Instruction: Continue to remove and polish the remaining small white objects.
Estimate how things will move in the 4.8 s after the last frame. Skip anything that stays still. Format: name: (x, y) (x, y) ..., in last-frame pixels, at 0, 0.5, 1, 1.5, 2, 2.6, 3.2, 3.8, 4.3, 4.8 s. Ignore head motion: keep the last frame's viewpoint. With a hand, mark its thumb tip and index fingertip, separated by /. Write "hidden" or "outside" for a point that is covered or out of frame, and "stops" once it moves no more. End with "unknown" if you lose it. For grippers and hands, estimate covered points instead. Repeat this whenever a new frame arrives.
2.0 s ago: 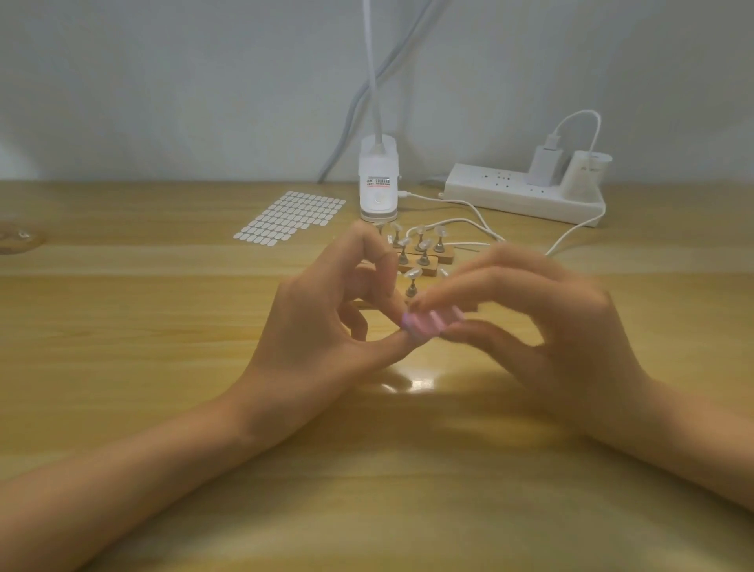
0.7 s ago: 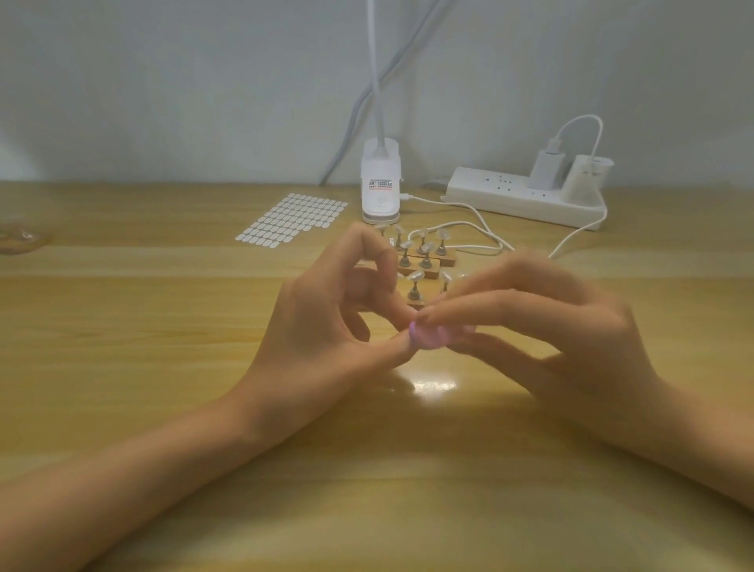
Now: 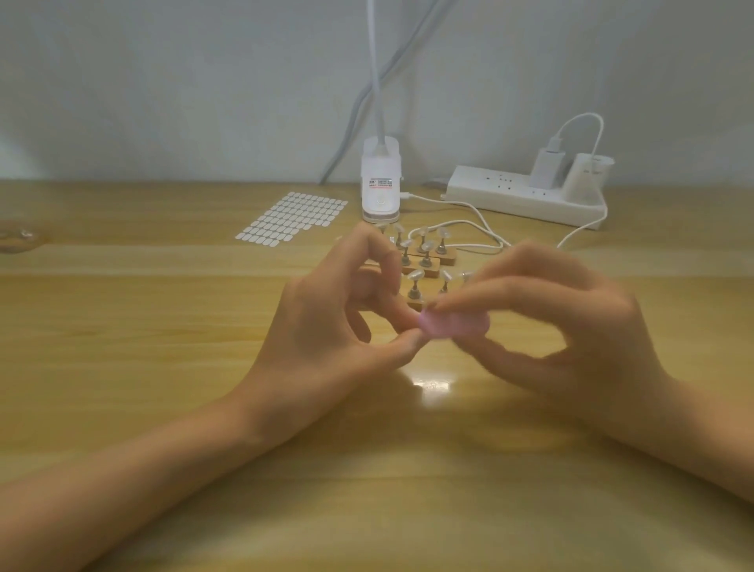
pink and purple nail buffer: (455, 323) (451, 338) (448, 343) (448, 328) (449, 327) (443, 320) (453, 303) (452, 316) (445, 321) (458, 307)
white nail tip on metal stand: hidden hidden hidden hidden (437, 345) (430, 337) (377, 278) (362, 278) (353, 284) (353, 284)
white nail tip on metal stand: hidden hidden hidden hidden hidden hidden (390, 285) (390, 285) (379, 290) (393, 300)
left hand: (430, 322)/(392, 279) (433, 331)/(401, 284) (441, 330)/(402, 281) (445, 333)/(396, 286) (448, 340)/(395, 302) (442, 334)/(391, 302) (384, 289)/(377, 235) (382, 303)/(375, 239) (388, 294)/(387, 237) (411, 289)/(404, 207)
right hand: (452, 316)/(441, 296) (449, 323)/(438, 303) (445, 334)/(437, 314) (450, 319)/(441, 300) (453, 317)/(439, 301) (452, 314)/(433, 301) (460, 308)/(446, 293) (453, 320)/(441, 301) (445, 325)/(434, 306) (462, 310)/(448, 289)

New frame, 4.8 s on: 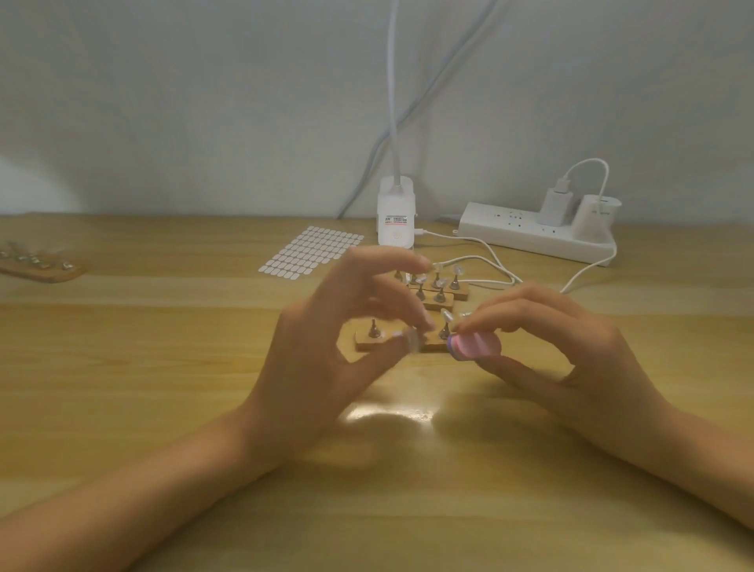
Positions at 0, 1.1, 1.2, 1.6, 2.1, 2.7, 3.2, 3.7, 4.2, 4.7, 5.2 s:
pink and purple nail buffer: (474, 346) (465, 336) (452, 360) (471, 335) (474, 329) (455, 369) (455, 372) (455, 373) (454, 372) (456, 373) (454, 381)
white nail tip on metal stand: (412, 340) (439, 357) (440, 358) (445, 362) (447, 368) hidden hidden hidden hidden hidden hidden
left hand: (429, 329)/(424, 255) (458, 357)/(427, 298) (462, 359)/(428, 302) (454, 359)/(413, 321) (453, 361)/(417, 324) (466, 368)/(415, 329) (458, 364)/(417, 338) (455, 361)/(418, 336) (448, 358)/(411, 334) (452, 361)/(416, 345) (442, 362)/(409, 347)
right hand: (477, 349)/(464, 328) (463, 342)/(462, 331) (452, 356)/(449, 343) (467, 345)/(465, 326) (470, 340)/(468, 325) (458, 360)/(458, 347) (457, 360)/(457, 345) (457, 364)/(457, 349) (455, 367)/(459, 351) (464, 364)/(461, 348) (462, 366)/(454, 359)

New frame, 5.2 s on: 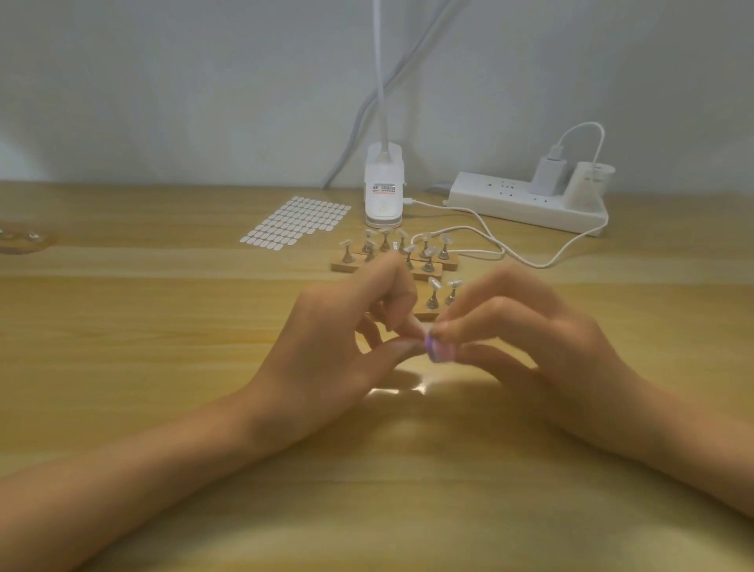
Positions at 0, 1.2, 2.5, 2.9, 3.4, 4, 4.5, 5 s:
pink and purple nail buffer: (441, 348) (448, 314) (460, 314) (441, 356) (447, 343) (454, 318) (448, 342) (449, 336)
white nail tip on metal stand: hidden (424, 321) (433, 346) (432, 341) (431, 334) (429, 327) hidden hidden
left hand: (429, 329)/(393, 312) (444, 317)/(400, 270) (442, 341)/(399, 289) (429, 345)/(396, 284) (424, 335)/(400, 280) (429, 328)/(399, 281) (432, 336)/(401, 287) (435, 337)/(397, 296)
right hand: (449, 333)/(440, 326) (450, 317)/(450, 304) (459, 322)/(458, 312) (454, 343)/(440, 332) (451, 333)/(441, 322) (455, 324)/(452, 313) (451, 334)/(441, 321) (452, 330)/(439, 316)

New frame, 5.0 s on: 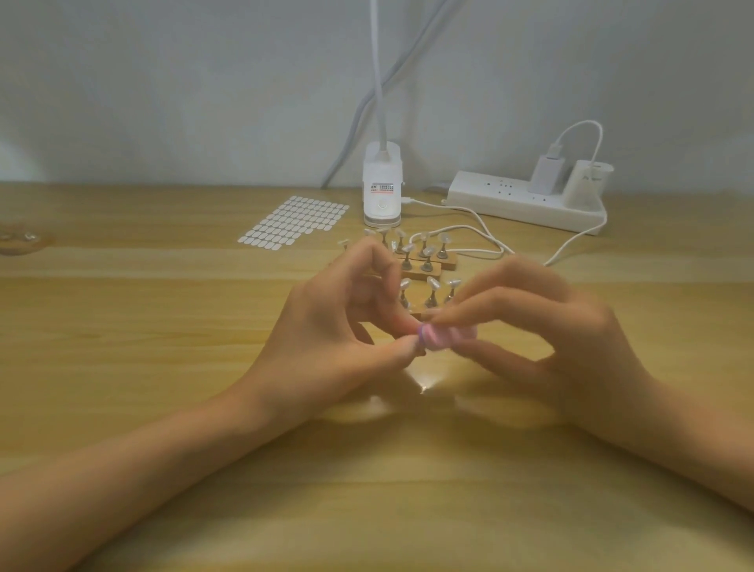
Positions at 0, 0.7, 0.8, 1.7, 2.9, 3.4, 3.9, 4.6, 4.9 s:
pink and purple nail buffer: (448, 336) (459, 316) (457, 312) (449, 328) (443, 338) (444, 319) (438, 336) (438, 334) (452, 307)
white nail tip on metal stand: hidden (438, 337) (436, 334) hidden hidden (433, 334) (433, 342) (434, 352) (435, 325)
left hand: (434, 337)/(396, 296) (446, 343)/(401, 293) (445, 340)/(400, 290) (437, 330)/(397, 278) (450, 327)/(399, 282) (438, 326)/(392, 281) (439, 328)/(394, 275) (452, 327)/(399, 280) (441, 328)/(405, 277)
right hand: (451, 329)/(438, 316) (462, 321)/(456, 295) (462, 320)/(452, 293) (453, 324)/(446, 298) (452, 327)/(439, 298) (457, 326)/(437, 298) (455, 330)/(434, 304) (458, 321)/(437, 298) (466, 305)/(447, 278)

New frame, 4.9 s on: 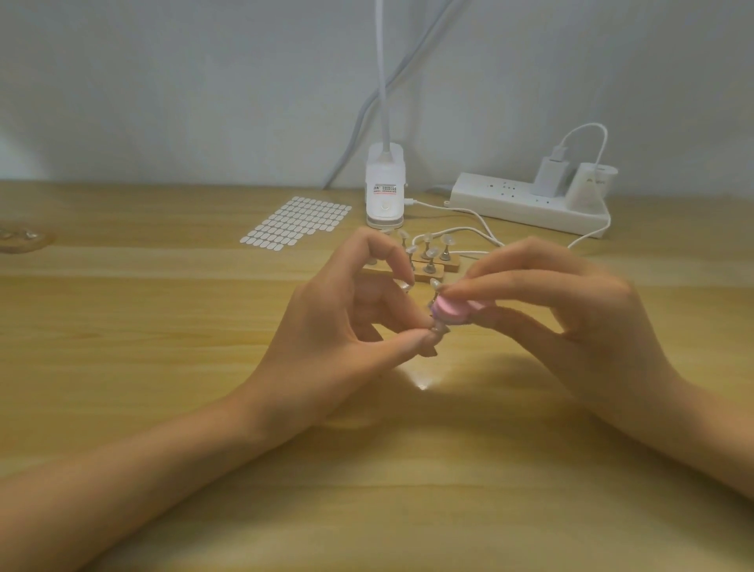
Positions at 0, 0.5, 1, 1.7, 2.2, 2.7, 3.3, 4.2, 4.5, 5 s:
pink and purple nail buffer: (456, 309) (504, 339) (491, 342) (473, 311) (464, 331) (464, 343) (486, 300) (481, 307) stops
white nail tip on metal stand: (438, 328) (430, 335) (433, 344) (437, 338) (429, 357) (415, 356) (400, 355) (400, 354) (393, 316) (387, 306)
left hand: (445, 331)/(409, 279) (450, 347)/(414, 289) (444, 354)/(423, 298) (434, 348)/(427, 278) (430, 374)/(436, 326) (403, 371)/(415, 344) (393, 318)/(387, 268) (408, 368)/(424, 311) (403, 331)/(403, 278) (401, 307)/(402, 256)
right hand: (470, 307)/(451, 280) (497, 347)/(473, 330) (483, 345)/(465, 332) (471, 312)/(465, 298) (460, 329)/(453, 316) (455, 340)/(440, 327) (473, 303)/(461, 269) (470, 306)/(458, 286) (470, 306)/(458, 274) (468, 307)/(457, 275)

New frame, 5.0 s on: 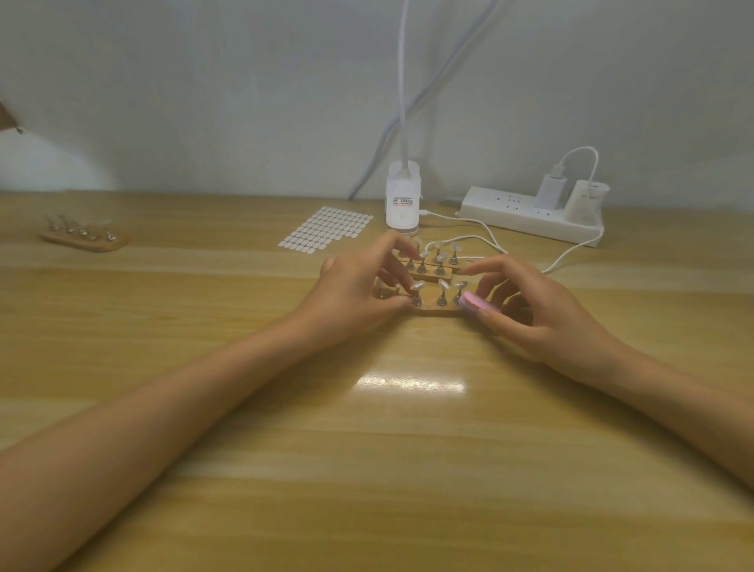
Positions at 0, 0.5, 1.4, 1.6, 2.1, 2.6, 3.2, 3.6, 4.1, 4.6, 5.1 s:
pink and purple nail buffer: (478, 303) (473, 302) (484, 295) (481, 294) (460, 315) (465, 318) (465, 324) (469, 316) (454, 340) (457, 322) (473, 310)
white nail tip on metal stand: (416, 295) (420, 291) (426, 299) (434, 313) (441, 321) (450, 330) (447, 335) (453, 331) (455, 328) (457, 326) (459, 323)
left hand: (414, 302)/(416, 260) (423, 300)/(427, 258) (431, 297)/(435, 252) (434, 311)/(435, 258) (456, 322)/(438, 262) (461, 327)/(440, 276) (460, 336)/(440, 275) (463, 335)/(442, 275) (464, 331)/(449, 276) (467, 329)/(446, 281) (465, 332)/(444, 282)
right hand: (469, 303)/(461, 277) (468, 300)/(462, 273) (476, 296)/(474, 266) (479, 301)/(477, 276) (465, 323)/(454, 308) (466, 323)/(454, 309) (470, 324)/(453, 316) (471, 319)/(458, 307) (469, 327)/(453, 315) (471, 323)/(459, 308) (473, 319)/(462, 302)

